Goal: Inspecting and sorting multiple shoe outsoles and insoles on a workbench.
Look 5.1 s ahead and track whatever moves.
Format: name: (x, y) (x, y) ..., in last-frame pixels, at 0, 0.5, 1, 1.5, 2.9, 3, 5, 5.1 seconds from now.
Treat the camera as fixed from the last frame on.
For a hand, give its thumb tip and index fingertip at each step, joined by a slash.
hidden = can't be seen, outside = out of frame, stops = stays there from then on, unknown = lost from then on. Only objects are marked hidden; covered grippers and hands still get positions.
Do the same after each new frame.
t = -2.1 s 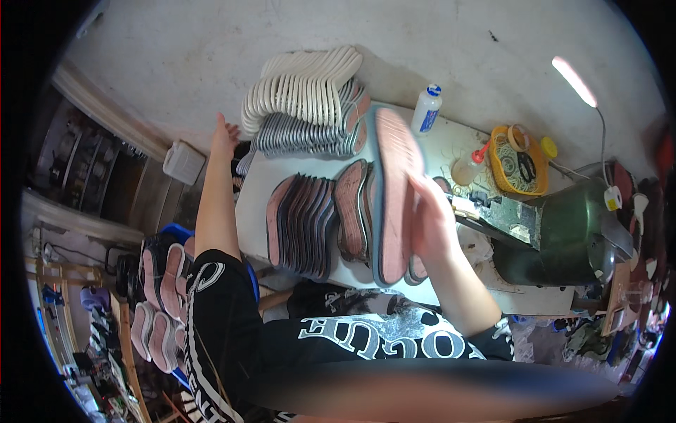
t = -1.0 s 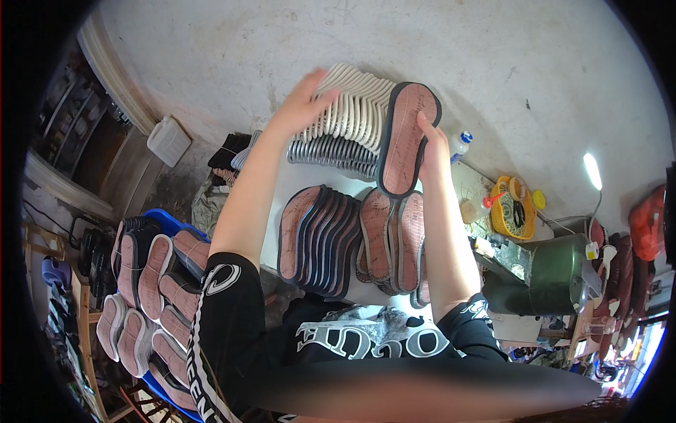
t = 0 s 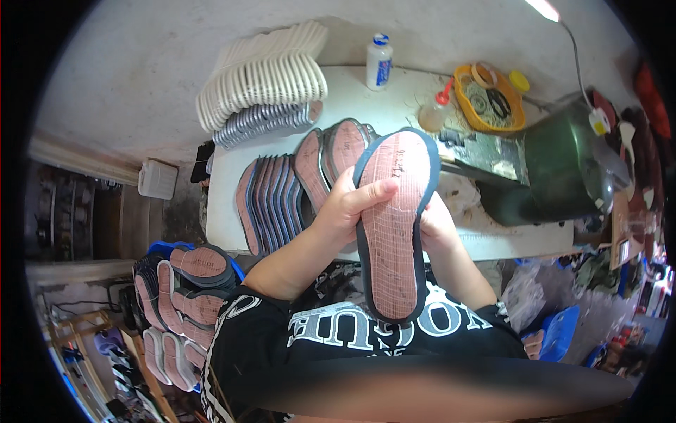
pink insole with dark grey edging: (394, 222) (384, 188) (404, 179) (418, 160) (391, 154) (390, 155) (411, 157) (411, 155)
left hand: (391, 179)/(397, 162) (398, 171)/(385, 148) (408, 129)/(403, 126) (418, 106)/(414, 111) (424, 148)/(400, 136) (424, 148)/(398, 138) (423, 144)/(431, 130) (424, 143)/(430, 132)
right hand: (417, 206)/(387, 198) (407, 194)/(403, 201) (423, 230)/(411, 234) (442, 194)/(421, 202) (445, 158)/(420, 162) (447, 157)/(421, 161) (433, 174)/(415, 178) (434, 172)/(415, 178)

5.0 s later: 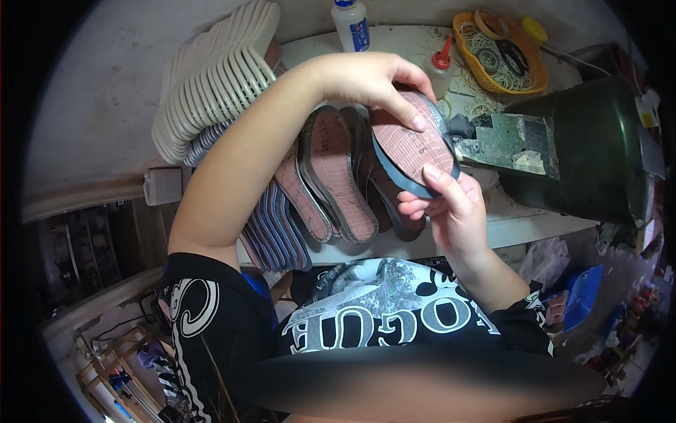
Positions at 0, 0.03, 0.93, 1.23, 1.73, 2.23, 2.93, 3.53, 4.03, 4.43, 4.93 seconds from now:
pink insole with dark grey edging: (410, 140) (410, 137) (376, 165) (419, 181) (415, 169) (396, 146) (393, 202) stops
pink insole with dark grey edging: hidden hidden hidden hidden hidden hidden (240, 198) (355, 202) (387, 212) (397, 170) (417, 143)
left hand: (420, 131)/(430, 104) (420, 130)/(430, 108) (403, 142)/(377, 134) (423, 143)/(397, 162) (405, 147)/(374, 163) (377, 84)/(372, 111) (251, 197)/(209, 197) (337, 215)/(321, 160) (385, 189)/(392, 159) (381, 117)/(376, 107) (406, 73)/(406, 77)
right hand: (436, 171)/(414, 176) (436, 169)/(414, 175) (440, 144)/(417, 152) (426, 179)/(416, 163) (430, 217)/(422, 224) (413, 187)/(400, 205) (376, 245)/(374, 231) (368, 250)/(354, 225) (404, 243)/(395, 246) (435, 194)/(422, 220) (430, 208)/(404, 221)

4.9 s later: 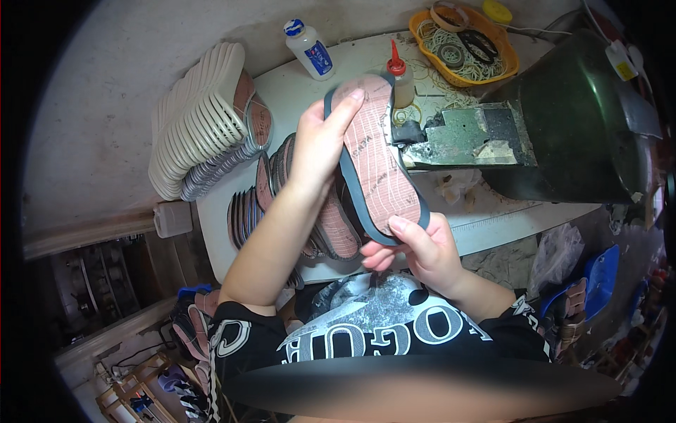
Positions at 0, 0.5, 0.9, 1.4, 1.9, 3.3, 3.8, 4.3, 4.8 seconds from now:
pink insole with dark grey edging: (375, 159) (363, 153) (337, 167) (335, 201) (397, 199) (369, 168) (339, 178) (373, 195) (373, 178)
left hand: (353, 91)/(360, 95) (365, 148)/(358, 120) (361, 152)/(330, 147) (373, 150)/(351, 167) (384, 150)/(348, 186) (370, 167)/(354, 136) (366, 153)/(331, 152) (369, 170)/(348, 196) (361, 150)/(341, 168)
right hand: (393, 221)/(372, 237) (386, 169)/(358, 181) (399, 156)/(367, 167) (392, 148)/(379, 164) (403, 258)/(394, 250) (393, 185)/(367, 188) (392, 156)/(375, 169) (384, 190)/(376, 180) (415, 220)/(400, 227)

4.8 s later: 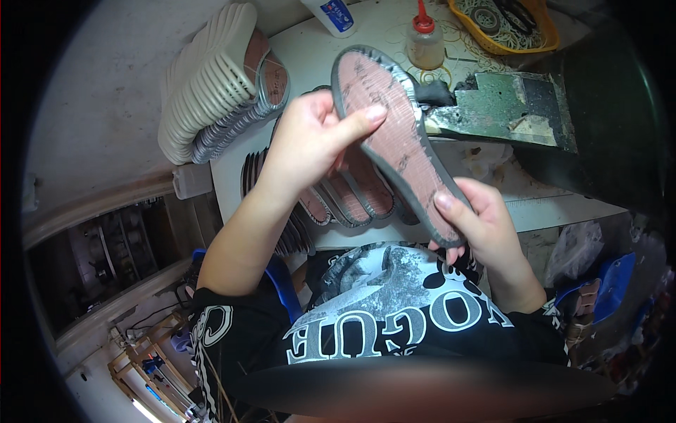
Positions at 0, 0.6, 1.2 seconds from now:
pink insole with dark grey edging: (397, 143) (303, 190) (316, 141)
left hand: (384, 111)/(361, 129) (258, 133)/(287, 152) (276, 181)/(262, 185)
right hand: (442, 195)/(425, 201) (350, 248)/(348, 210) (365, 204)/(380, 160)

